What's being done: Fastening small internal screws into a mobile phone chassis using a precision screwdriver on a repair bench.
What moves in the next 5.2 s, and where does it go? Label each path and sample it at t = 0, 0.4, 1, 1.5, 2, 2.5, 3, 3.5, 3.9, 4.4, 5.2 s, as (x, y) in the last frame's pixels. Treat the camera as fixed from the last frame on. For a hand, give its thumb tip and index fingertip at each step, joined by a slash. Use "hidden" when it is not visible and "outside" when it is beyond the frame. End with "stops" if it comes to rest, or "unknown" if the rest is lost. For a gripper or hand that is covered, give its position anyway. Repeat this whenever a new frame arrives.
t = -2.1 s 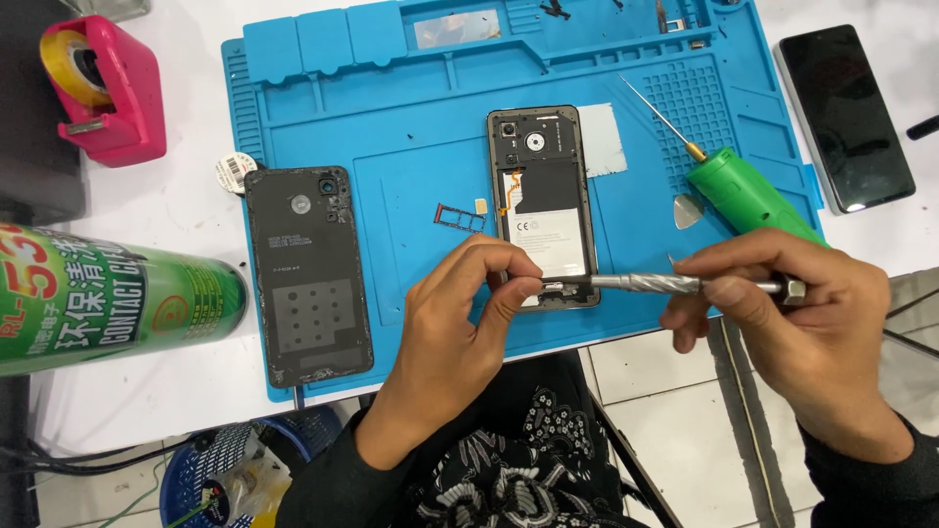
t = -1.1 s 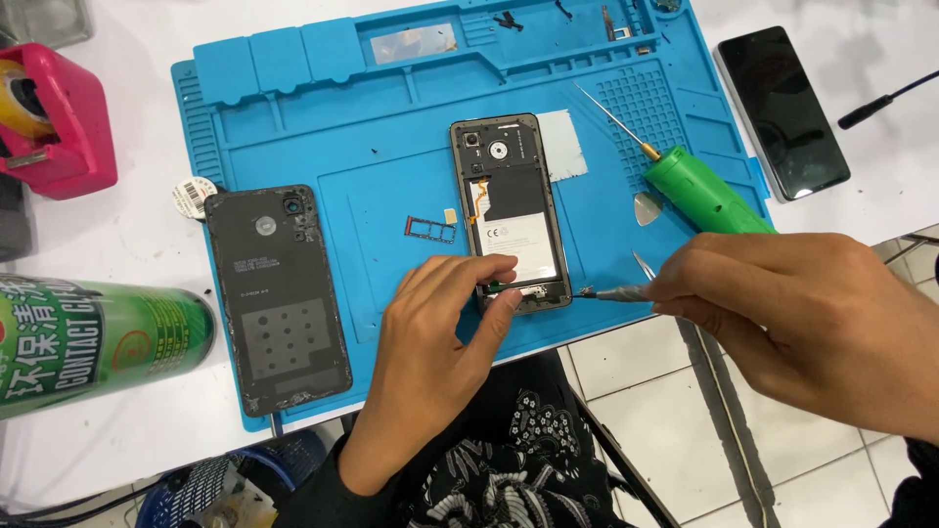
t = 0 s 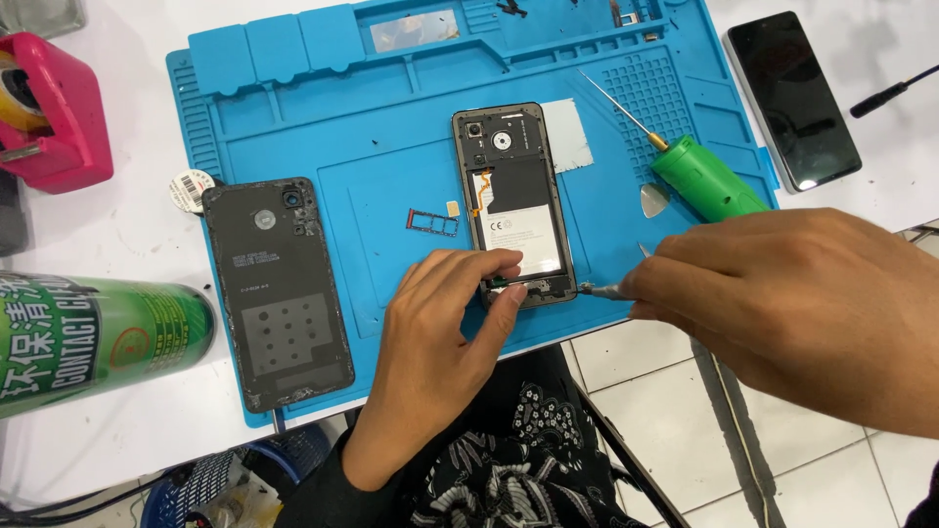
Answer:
silver precision screwdriver: (612, 292) (630, 291) (628, 298) (624, 297) (622, 294) (616, 299) (650, 292) (637, 297) (631, 308) (645, 303) (649, 308)
left hand: (520, 293)/(519, 265) (523, 294)/(519, 266) (521, 295)/(520, 266) (522, 294)/(519, 266) (522, 293)/(518, 265) (521, 295)/(518, 266) (536, 331)/(532, 294) (521, 326)/(528, 318) (516, 324)/(523, 324) (499, 314)/(502, 319) (487, 325)/(488, 252)
right hand: (651, 311)/(650, 299) (634, 349)/(614, 249) (632, 343)/(708, 306) (648, 331)/(616, 270) (642, 317)/(705, 301) (634, 327)/(715, 319) (662, 310)/(649, 273) (638, 311)/(630, 282) (634, 329)/(619, 292) (644, 323)/(645, 288) (675, 338)/(656, 294)

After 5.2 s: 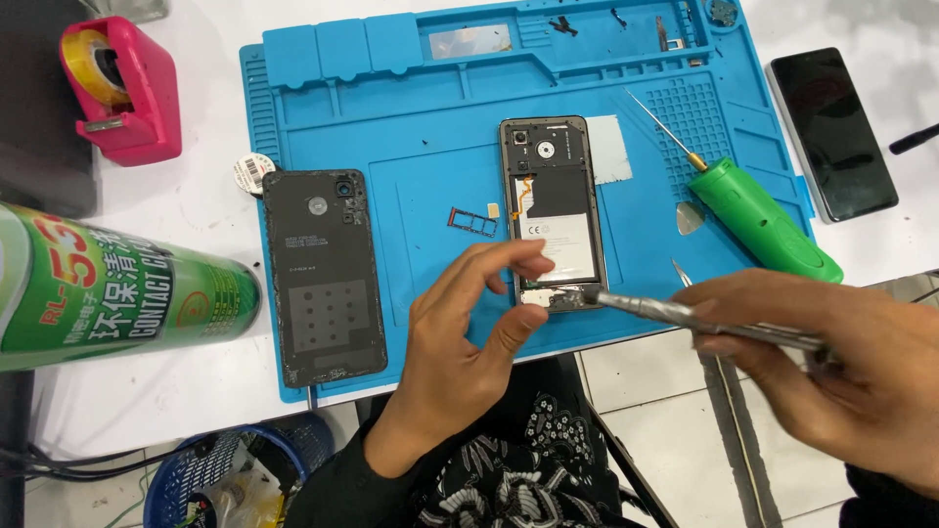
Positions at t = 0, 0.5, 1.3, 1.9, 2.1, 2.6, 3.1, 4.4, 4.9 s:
silver precision screwdriver: (690, 315) (643, 312) (615, 305) (598, 304) (616, 307) (624, 299) (625, 303) (670, 293) (655, 304)
left hand: (540, 314)/(542, 247) (507, 295)/(549, 276) (508, 297)/(545, 276) (507, 299)/(545, 275) (507, 296)/(542, 275) (507, 296)/(543, 275) (509, 297)/(546, 276) (570, 329)/(570, 289) (556, 316)/(554, 313)
right hand: (714, 346)/(698, 301) (706, 323)/(673, 315) (651, 319)/(657, 302) (613, 375)/(649, 319) (638, 322)/(704, 319) (637, 319)/(722, 308) (645, 345)/(613, 285) (701, 311)/(670, 281) (668, 323)/(651, 295)

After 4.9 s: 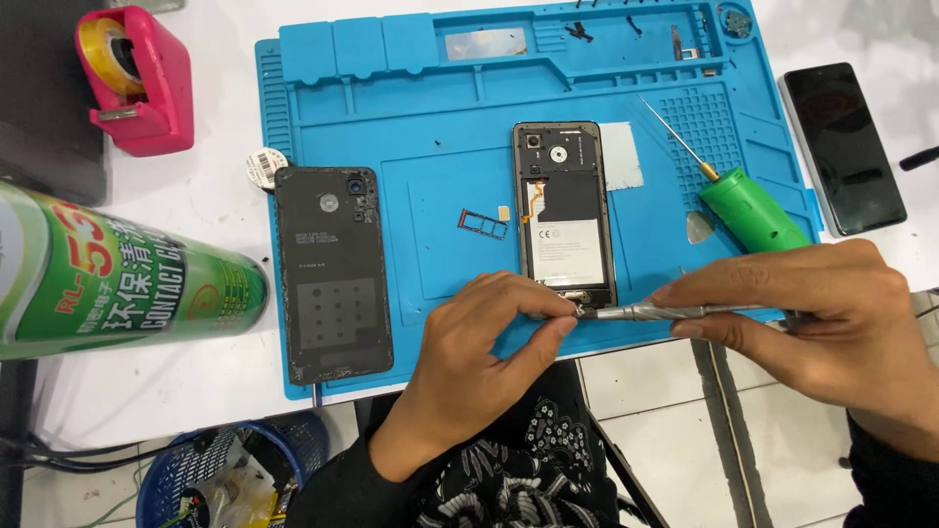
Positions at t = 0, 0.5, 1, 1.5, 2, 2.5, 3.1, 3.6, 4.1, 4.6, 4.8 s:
silver precision screwdriver: (668, 311) (664, 329) (690, 312) (678, 309) (689, 309) (615, 309) (610, 300) (591, 305) (610, 305) (606, 305) (595, 307)
left hand: (568, 320)/(566, 317) (551, 315)/(546, 328) (554, 312)/(556, 315) (554, 315)/(557, 318) (552, 315)/(556, 296) (502, 286)/(543, 269) (502, 288)/(541, 271) (499, 290)/(542, 272) (507, 287)/(547, 268) (513, 287)/(552, 270) (516, 287)/(555, 270)
right hand: (680, 330)/(664, 302) (688, 351)/(663, 315) (709, 334)/(689, 283) (712, 337)/(681, 295) (731, 333)/(709, 300) (684, 331)/(639, 312) (613, 353)/(643, 282) (618, 323)/(710, 323) (622, 358)/(608, 280) (605, 335)/(710, 330) (651, 298)/(653, 319)

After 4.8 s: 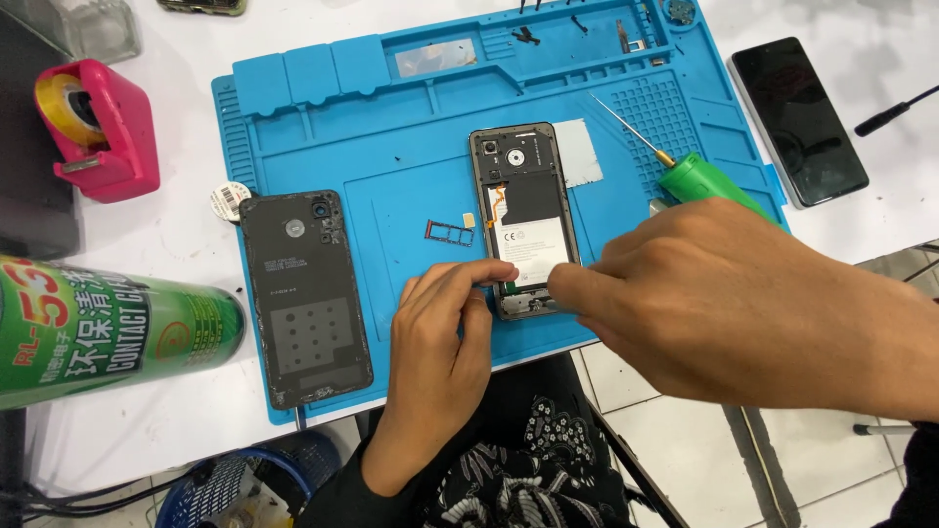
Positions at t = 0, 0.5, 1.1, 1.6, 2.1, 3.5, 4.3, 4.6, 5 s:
silver precision screwdriver: (555, 305) (561, 303) (603, 283) (606, 266) (605, 275) (663, 276) (630, 284) (644, 283) (629, 285)
left hand: (476, 293)/(513, 272) (477, 292)/(514, 271) (503, 303)/(521, 281) (516, 320)/(520, 294) (505, 315)/(505, 315) (511, 316)/(486, 258) (513, 300)/(514, 271) stops
right hand: (607, 291)/(611, 311) (583, 326)/(638, 313) (657, 305)/(614, 273) (607, 266)/(596, 262) (603, 270)/(593, 271) (701, 291)/(672, 260) (665, 298)/(637, 275) (651, 319)/(632, 263) (651, 305)/(701, 287)

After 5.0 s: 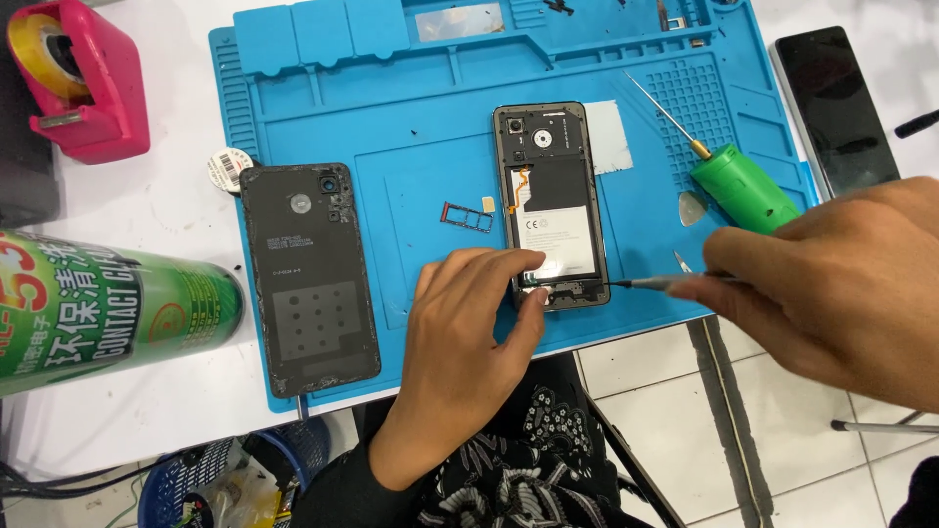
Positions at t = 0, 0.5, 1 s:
right hand: (687, 305)/(742, 289) (672, 342)/(667, 245) (687, 311)/(730, 290)

